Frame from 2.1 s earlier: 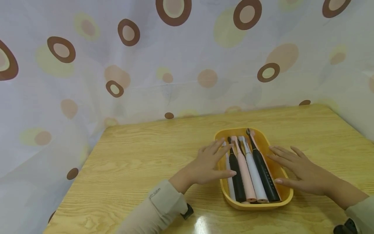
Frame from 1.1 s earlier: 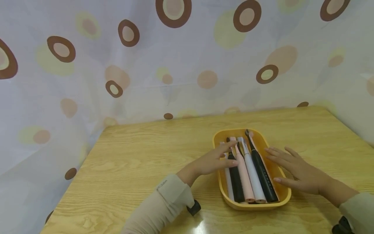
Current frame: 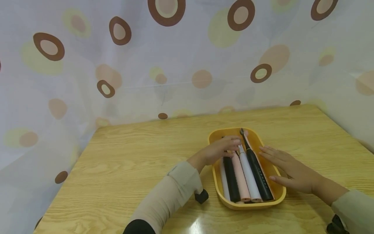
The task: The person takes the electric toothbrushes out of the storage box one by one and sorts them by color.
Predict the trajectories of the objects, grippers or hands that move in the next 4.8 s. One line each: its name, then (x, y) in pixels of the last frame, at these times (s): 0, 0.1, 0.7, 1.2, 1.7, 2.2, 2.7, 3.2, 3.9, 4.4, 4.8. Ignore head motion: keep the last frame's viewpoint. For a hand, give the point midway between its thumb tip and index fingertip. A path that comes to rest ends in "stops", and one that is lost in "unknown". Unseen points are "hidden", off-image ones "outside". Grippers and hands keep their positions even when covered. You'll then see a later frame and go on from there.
left hand: (242, 139) (243, 139) (247, 138) (248, 141) (249, 143) (248, 140) (246, 138) (249, 138) (253, 148) (257, 152) (253, 148)

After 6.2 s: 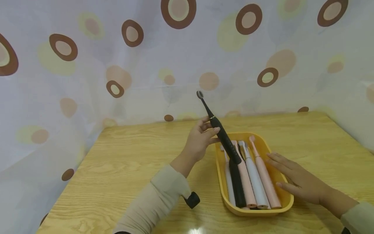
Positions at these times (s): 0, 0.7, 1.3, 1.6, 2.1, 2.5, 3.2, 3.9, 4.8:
black electric toothbrush: (219, 130) (195, 117) (190, 114) (189, 115) (189, 116) stops
left hand: (220, 122) (198, 112) (195, 110) (194, 112) (194, 112) (195, 114) (196, 115) (196, 115) (193, 116)

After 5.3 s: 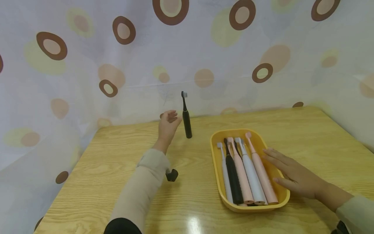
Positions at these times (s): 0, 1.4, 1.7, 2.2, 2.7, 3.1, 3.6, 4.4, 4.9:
left hand: (184, 114) (205, 128) (212, 129) (222, 134) (231, 137) (234, 138) (236, 139) (238, 141) (241, 145)

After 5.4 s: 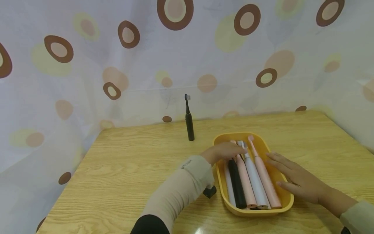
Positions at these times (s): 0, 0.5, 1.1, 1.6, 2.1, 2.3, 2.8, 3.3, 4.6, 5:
pink electric toothbrush: (244, 174) (245, 173) (247, 169) (250, 169) (252, 166) (253, 168) (255, 167) (253, 163) (229, 142) (216, 139)
left hand: (248, 149) (246, 151) (246, 141) (247, 144) (249, 146) (252, 151) (255, 158) (253, 154) (230, 136) (219, 133)

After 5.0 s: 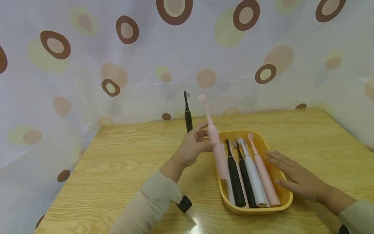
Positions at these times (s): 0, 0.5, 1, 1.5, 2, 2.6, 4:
pink electric toothbrush: (214, 138) (194, 136) (177, 128) (168, 123) (160, 122) (155, 122) (153, 122)
left hand: (217, 132) (198, 131) (181, 124) (174, 119) (165, 120) (160, 120) (159, 121)

